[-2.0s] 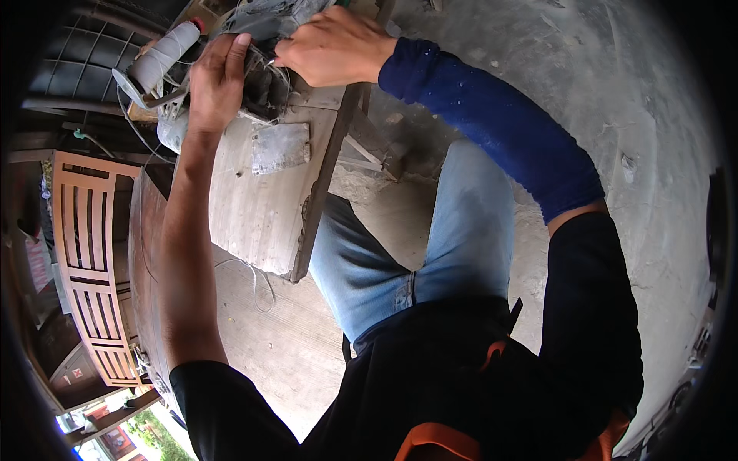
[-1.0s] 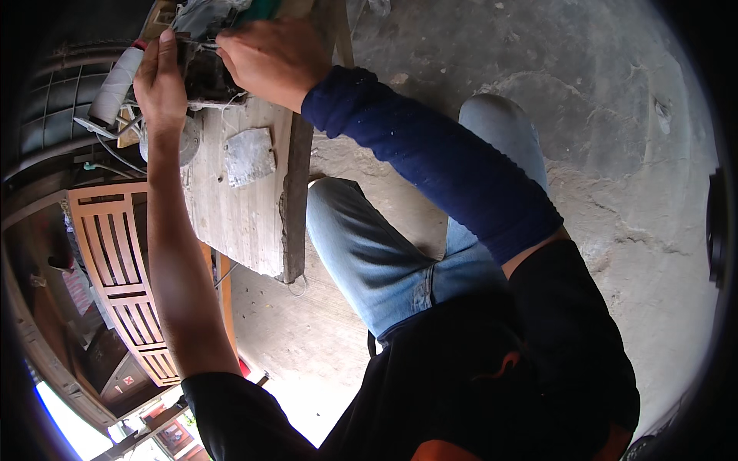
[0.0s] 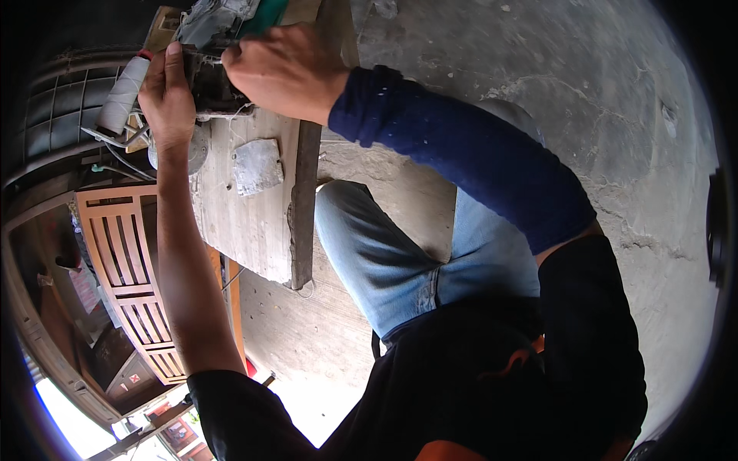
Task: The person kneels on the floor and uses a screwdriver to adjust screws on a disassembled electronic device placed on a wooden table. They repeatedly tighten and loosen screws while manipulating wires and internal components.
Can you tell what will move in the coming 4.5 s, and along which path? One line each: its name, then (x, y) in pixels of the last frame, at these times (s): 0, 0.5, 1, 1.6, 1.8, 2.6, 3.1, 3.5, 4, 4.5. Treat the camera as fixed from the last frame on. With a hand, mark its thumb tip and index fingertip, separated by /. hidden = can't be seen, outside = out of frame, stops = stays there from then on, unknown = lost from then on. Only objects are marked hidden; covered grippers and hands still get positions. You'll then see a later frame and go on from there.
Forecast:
red and yellow screwdriver: (219, 60) (219, 55) (226, 51) (208, 54) (209, 51) (211, 38) (202, 50) (207, 39) (275, 57) (293, 64)
left hand: (170, 46)/(183, 50) (170, 45)/(182, 49) (172, 41)/(183, 50) (167, 56)/(178, 63) (180, 29)/(190, 36) (161, 46)/(178, 53) (154, 51)/(172, 53) (147, 55)/(155, 47) (189, 101)/(179, 88) (196, 86)/(183, 73)
right hand: (250, 72)/(254, 69) (205, 70)/(216, 69) (207, 64)/(216, 70) (196, 74)/(213, 69) (227, 15)/(236, 2) (212, 54)/(217, 49) (202, 61)/(201, 55) (207, 39)/(217, 37) (235, 33)/(258, 39) (258, 74)/(268, 60)

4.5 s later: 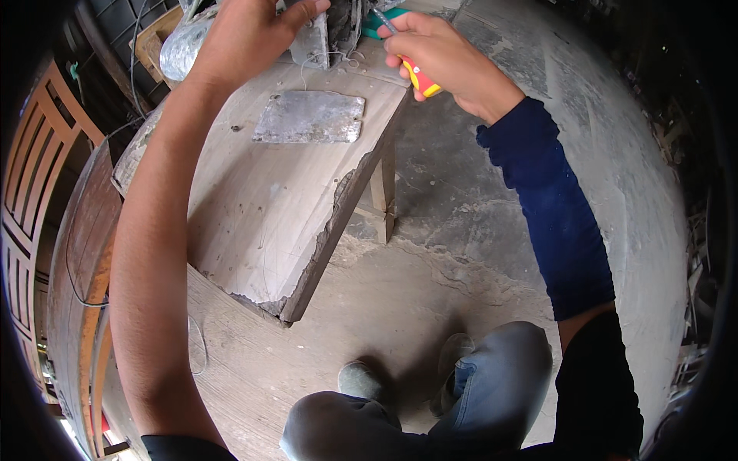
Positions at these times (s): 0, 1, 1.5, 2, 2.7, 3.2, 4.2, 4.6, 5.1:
red and yellow screwdriver: (408, 62) (417, 7) (420, 6) (407, 0) outside (420, 11) outside (417, 7) (425, 12)
right hand: (381, 42)/(382, 45) (409, 14)/(421, 8) (402, 11)/outside outside outside outside/(402, 6) outside outside/(400, 2) (409, 6)/(407, 2)

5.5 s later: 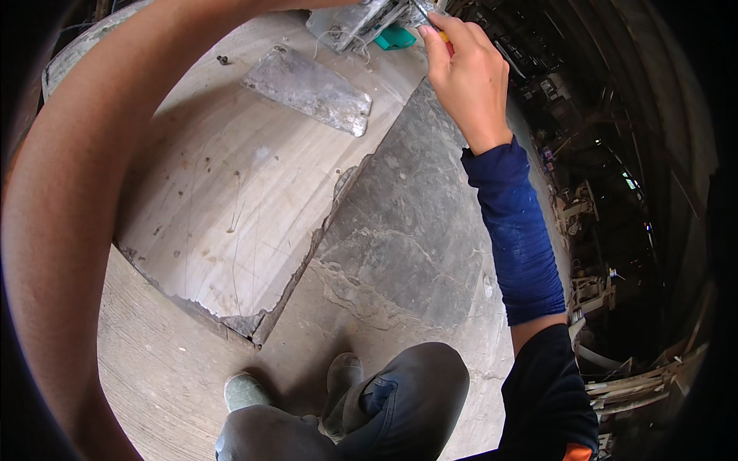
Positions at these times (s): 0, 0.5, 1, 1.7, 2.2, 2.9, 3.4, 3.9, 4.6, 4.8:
red and yellow screwdriver: (442, 36) (443, 42) (451, 43) (444, 36) (450, 41) (459, 31) (447, 26) (458, 41) (453, 46) (425, 22)
right hand: (427, 31)/(434, 19) (436, 20)/(431, 30) (436, 25)/(432, 40) (424, 25)/(432, 11) (444, 22)/(442, 37) (449, 11)/(448, 29) (432, 21)/(433, 21) (452, 20)/(449, 36) (433, 37)/(433, 31) (405, 3)/(416, 6)

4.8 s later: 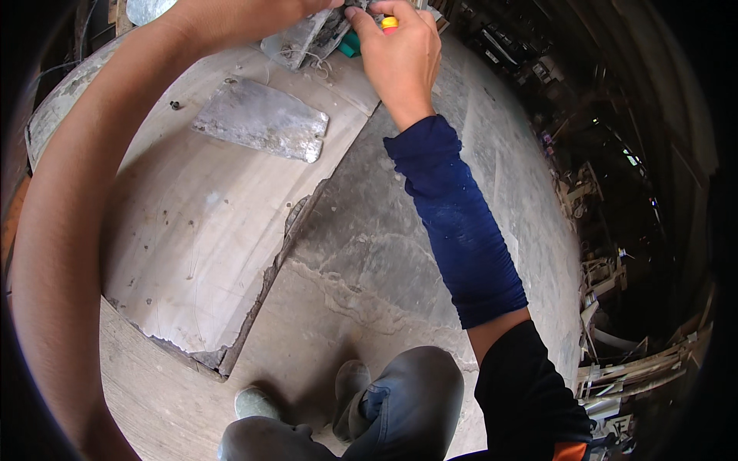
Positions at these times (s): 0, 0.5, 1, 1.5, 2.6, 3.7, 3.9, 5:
red and yellow screwdriver: (389, 23) (386, 22) (394, 28) (393, 27) (399, 67) (415, 59) (417, 58) (398, 27)
left hand: outside outside (326, 1)/outside outside (357, 20)/(337, 27) (343, 5)/outside (335, 3)/(324, 6) (339, 10)/(324, 14)
right hand: (364, 7)/(378, 7) (364, 11)/(364, 13) (367, 12)/(375, 13) (372, 13)/(371, 15) (388, 63)/(395, 49) (405, 64)/(414, 48) (410, 62)/(414, 47) (398, 25)/(394, 22)

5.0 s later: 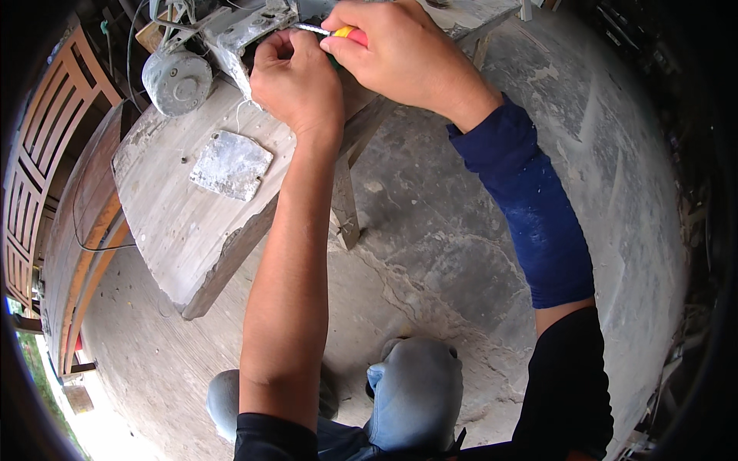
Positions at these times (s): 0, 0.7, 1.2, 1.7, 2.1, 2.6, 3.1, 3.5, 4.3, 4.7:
red and yellow screwdriver: (343, 33) (344, 33) (321, 38) (320, 29) (328, 25) (322, 28) (314, 32) (336, 36) (361, 34) (364, 39)
right hand: (336, 34)/(340, 29) (339, 38)/(349, 30) (323, 44)/(337, 39) (328, 23)/(340, 28) (318, 22)/(325, 26) (329, 20)/(342, 29) (316, 38)/(330, 37) (334, 21)/(333, 30) (346, 40)/(354, 35) (351, 44)/(354, 36)

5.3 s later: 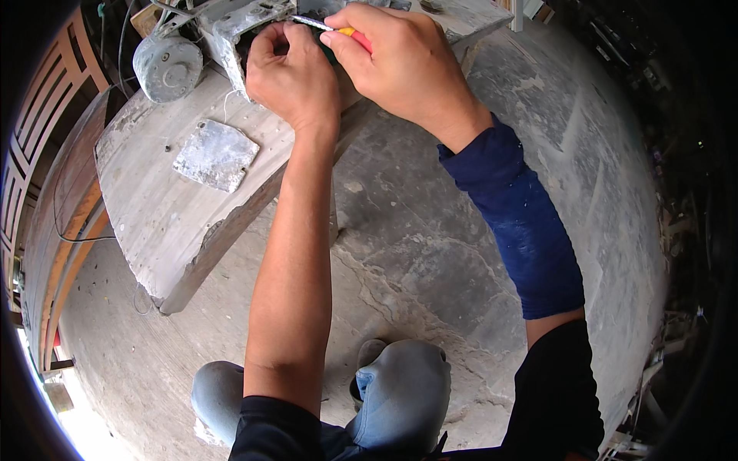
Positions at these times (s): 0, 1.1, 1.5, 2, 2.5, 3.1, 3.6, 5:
red and yellow screwdriver: (345, 32) (339, 18) (335, 28) (306, 22) (341, 17) (318, 25) (344, 13) (343, 25)
left hand: (292, 23)/(287, 28) (291, 23)/(292, 31) (293, 24)/(297, 32) (295, 26)/(297, 34) (297, 27)/(300, 32) (297, 29)/(299, 36) (302, 25)/(306, 33) (299, 30)/(298, 38)
right hand: (331, 38)/(341, 32) (331, 12)/(346, 21) (330, 15)/(343, 26) (315, 34)/(332, 33) (335, 16)/(346, 26) (328, 45)/(333, 33) (341, 9)/(352, 20) (333, 5)/(342, 25)

